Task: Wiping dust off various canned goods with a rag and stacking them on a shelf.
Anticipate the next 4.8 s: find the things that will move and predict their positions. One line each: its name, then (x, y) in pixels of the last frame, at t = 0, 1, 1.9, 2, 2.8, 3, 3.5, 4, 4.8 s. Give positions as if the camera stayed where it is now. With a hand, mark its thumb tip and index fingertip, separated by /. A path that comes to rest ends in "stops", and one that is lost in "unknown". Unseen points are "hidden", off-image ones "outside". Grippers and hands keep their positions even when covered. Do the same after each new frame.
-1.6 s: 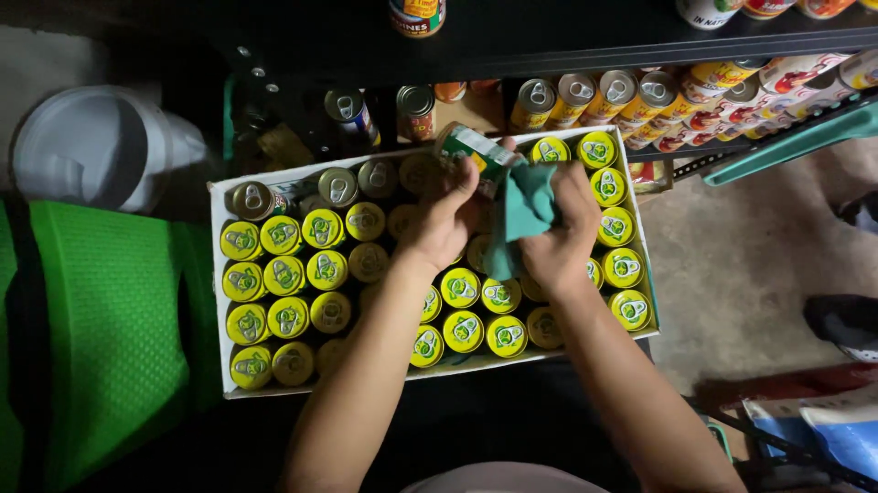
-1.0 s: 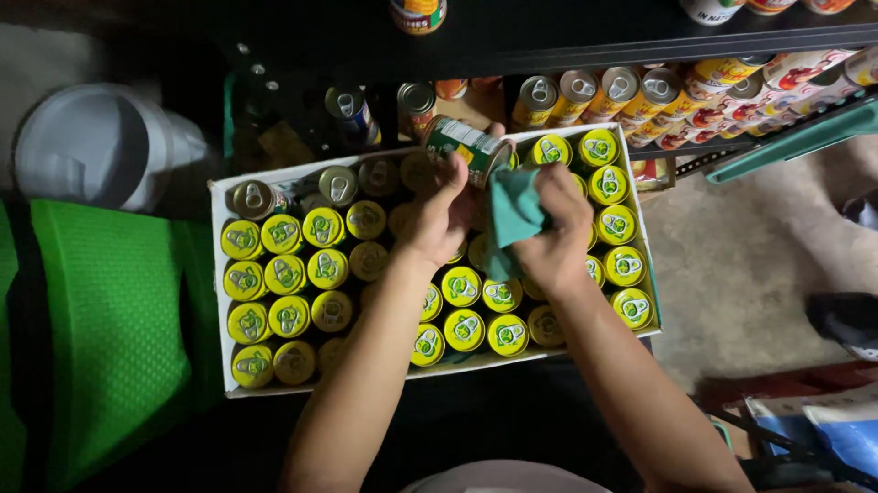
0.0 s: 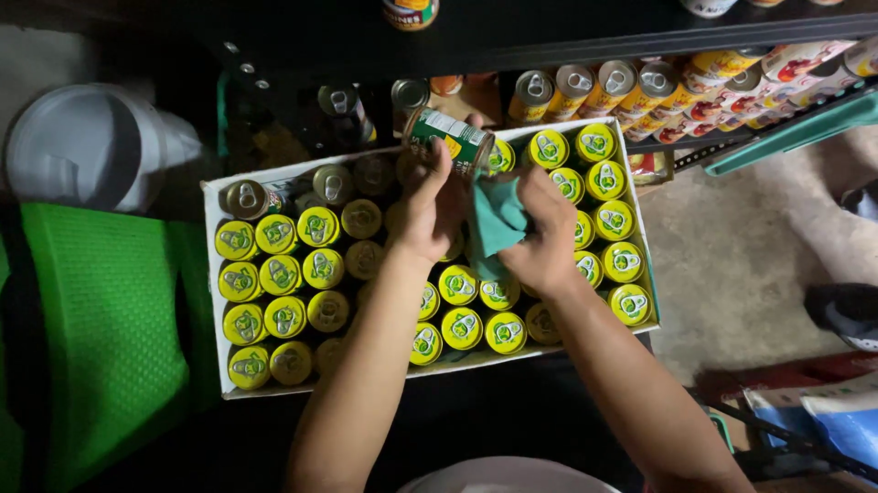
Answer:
teal cleaning rag: (495, 219) (516, 200) (508, 204) (494, 216) (488, 218) (507, 201) (497, 213) (504, 208) (505, 208)
green Young's Town sardine can: (449, 140) (467, 164) (462, 159) (455, 157) (456, 160) (463, 167) (458, 164) (463, 165) (461, 151)
left hand: (451, 121)/(450, 110) (485, 174)/(513, 136) (483, 152)/(499, 136) (476, 149)/(491, 135) (475, 153)/(490, 134) (489, 154)/(503, 143) (479, 147)/(491, 138) (479, 154)/(496, 135) (500, 186)/(467, 116)
right hand: (476, 200)/(508, 222) (507, 179)/(527, 202) (498, 194)/(524, 213) (485, 202)/(514, 226) (479, 204)/(490, 211) (499, 184)/(516, 203) (488, 199)/(518, 225) (493, 192)/(523, 225) (482, 194)/(514, 214)

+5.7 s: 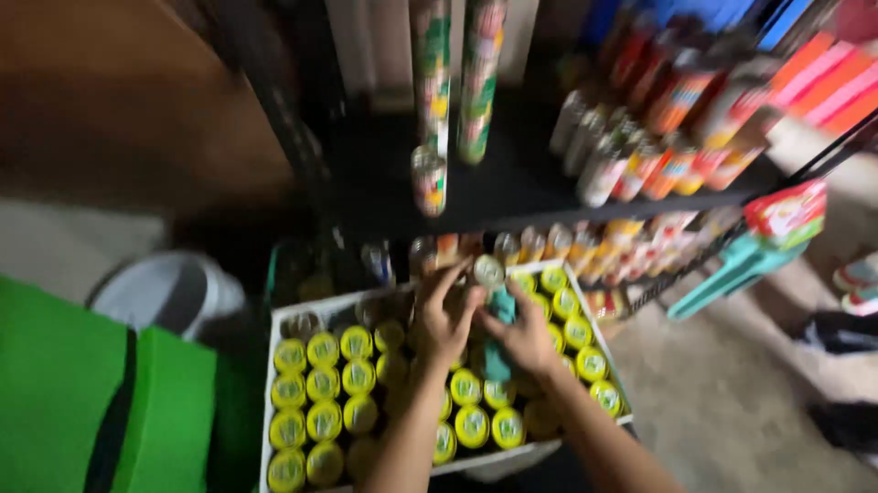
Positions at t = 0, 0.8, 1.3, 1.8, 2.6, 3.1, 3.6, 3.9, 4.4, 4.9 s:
teal cleaning rag: (499, 329) (460, 223) (449, 234) (456, 252) (478, 330) (472, 328) (475, 314) (489, 299) (495, 293) (473, 314)
green Young's Town sardine can: (486, 278) (438, 177) (428, 181) (446, 167) stops
green Young's Town sardine can: (300, 326) hidden hidden hidden (318, 313) (310, 315) (375, 281) (466, 291) (478, 307) (478, 284)
left hand: (480, 291)/(472, 261) (422, 238)/(410, 193) (420, 233)/(403, 202) (428, 273)/(394, 209) (336, 317)/(310, 302) (321, 320)/(280, 309) (336, 275)/(339, 266) (443, 274)/(461, 282) (465, 294)/(466, 292) (463, 267)/(478, 288)
right hand: (477, 318)/(495, 284) (442, 220)/(458, 166) (426, 227)/(447, 183) (441, 246)/(467, 196) (462, 318)/(478, 298) (453, 317)/(468, 297) (476, 319)/(477, 284) (490, 296)/(494, 285) (493, 290)/(497, 283) (470, 329)/(468, 312)

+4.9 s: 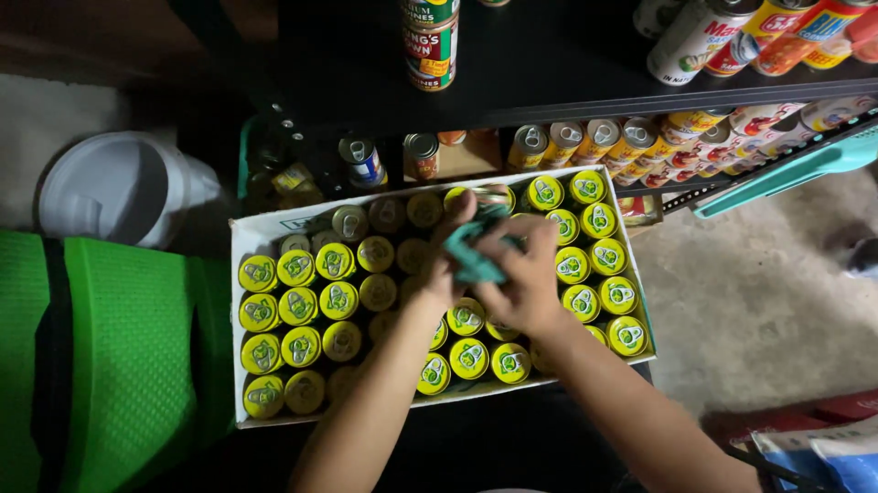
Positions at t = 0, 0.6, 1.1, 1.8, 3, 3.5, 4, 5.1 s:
teal cleaning rag: (476, 251) (475, 241) (451, 264) (487, 242) (539, 229) (510, 243) (484, 254) (504, 239)
green Young's Town sardine can: (486, 219) (480, 213) (474, 221) (486, 217) (493, 237) (477, 229) (473, 225) (463, 196)
left hand: (466, 174)/(488, 204) (456, 183)/(489, 206) (449, 186)/(491, 201) (460, 198)/(494, 212) (490, 198)/(507, 201) (463, 193)/(493, 195) (461, 198)/(492, 207) (452, 185)/(464, 190)
right hand: (471, 274)/(470, 247) (471, 268)/(486, 245) (459, 294)/(456, 267) (488, 258)/(495, 237) (526, 230)/(548, 215) (502, 259)/(516, 232) (487, 276)/(491, 245) (498, 234)/(505, 228)

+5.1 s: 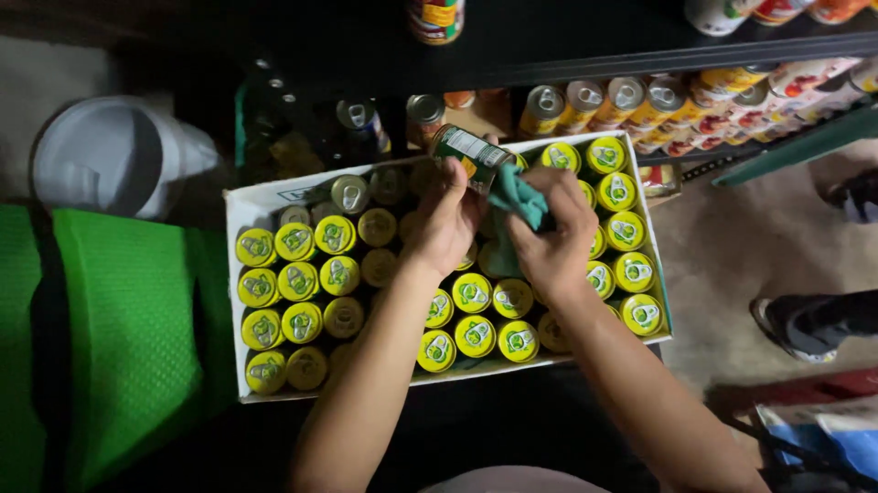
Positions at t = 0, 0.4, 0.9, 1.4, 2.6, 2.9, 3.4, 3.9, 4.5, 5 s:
teal cleaning rag: (516, 205) (529, 197) (542, 192) (533, 191) (527, 199) (510, 209) (494, 221) (496, 242) stops
green Young's Town sardine can: (472, 157) (473, 164) (475, 164) (485, 174) (487, 175) (448, 141) (457, 153) (481, 174) (535, 54) outside
left hand: (460, 145)/(473, 151) (468, 159)/(471, 159) (480, 174)/(482, 136) (489, 188)/(510, 158) (501, 182)/(519, 155) (488, 159)/(436, 121) (422, 141)/(430, 129) (482, 166)/(473, 143) (364, 128)/(316, 44) (412, 136)/(329, 41)
right hand: (509, 200)/(517, 193) (511, 195)/(525, 175) (531, 188)/(546, 174) (523, 185)/(534, 178) (526, 193)/(536, 192) (491, 213)/(512, 177) (475, 220)/(481, 196) (477, 230)/(505, 186) (465, 182)/(501, 66) (369, 54)/outside

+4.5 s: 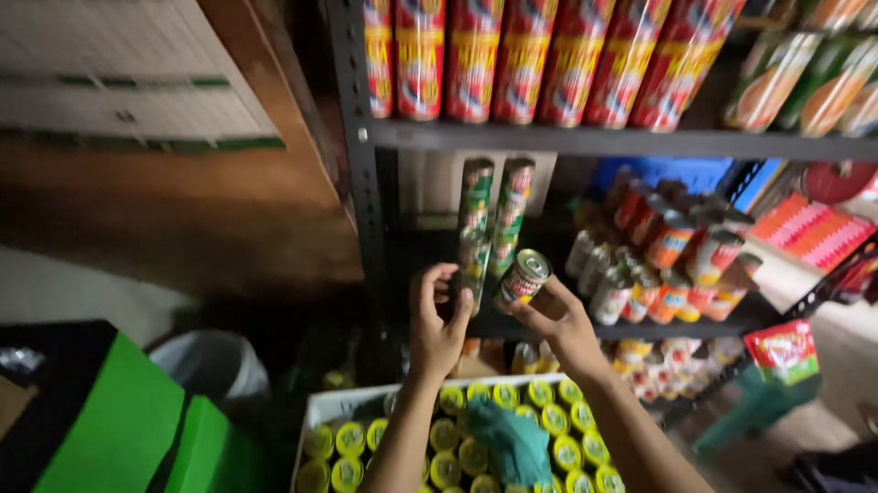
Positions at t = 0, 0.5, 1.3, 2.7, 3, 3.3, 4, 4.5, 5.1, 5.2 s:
teal cleaning rag: (510, 438) (510, 438) (510, 438) (493, 384) (493, 378) (481, 384) (522, 363) (531, 371) (503, 380) (491, 395)
green Young's Town sardine can: (523, 279) (470, 237) (478, 216) hidden hidden hidden hidden hidden hidden hidden
green Young's Town sardine can: hidden hidden hidden (411, 367) (407, 371) (418, 325) (500, 353) (508, 361) (504, 354) (501, 350)
left hand: (468, 291)/(454, 268) (470, 315)/(447, 274) (440, 335)/(438, 309) (421, 381)/(396, 369) (418, 382)/(390, 369) (410, 328)/(381, 317) (484, 334)/(508, 345) (501, 346)/(511, 355) (488, 343)/(506, 354) (486, 334)/(512, 352)
right hand: (505, 308)/(514, 276) (473, 269)/(472, 238) (481, 360)/(481, 344) (485, 371)/(487, 363) (489, 365)/(492, 355) (481, 377)/(488, 362) (519, 338)/(529, 335) (519, 350)/(529, 354) (497, 372)/(517, 377) (484, 387)/(498, 382)

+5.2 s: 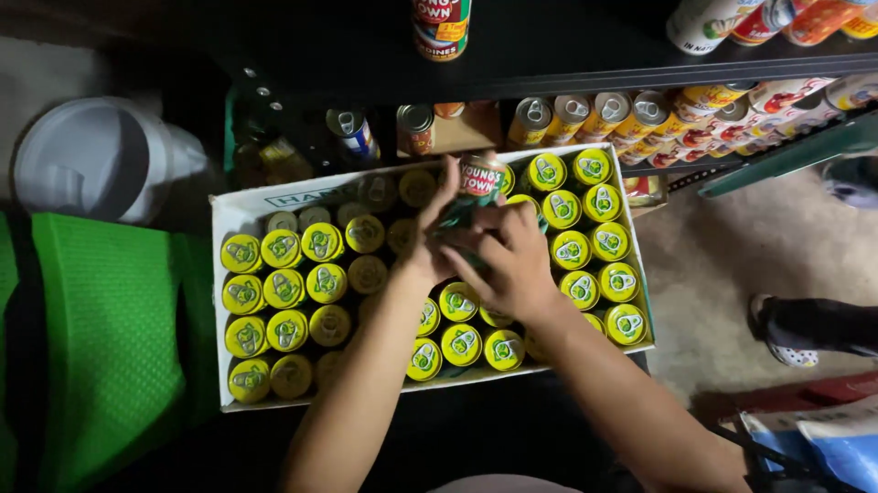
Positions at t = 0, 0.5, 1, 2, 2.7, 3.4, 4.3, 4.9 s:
teal cleaning rag: (464, 230) (470, 233) (488, 225) (483, 225) (530, 216) (488, 224) (476, 218) (474, 221)
green Young's Town sardine can: (477, 190) (477, 191) (490, 193) (485, 191) (495, 202) (483, 185) (475, 186) (484, 193)
left hand: (455, 147)/(502, 177) (448, 158)/(510, 182) (450, 158)/(482, 170) (469, 168)/(495, 176) (488, 168)/(513, 175) (460, 159)/(501, 168) (445, 157)/(491, 165) (469, 176)/(493, 189)
right hand: (442, 253)/(467, 243) (450, 251)/(466, 234) (469, 238)/(496, 236) (467, 232)/(489, 231) (531, 183)/(535, 180) (464, 232)/(477, 219) (455, 235)/(473, 231) (456, 252)/(460, 243)

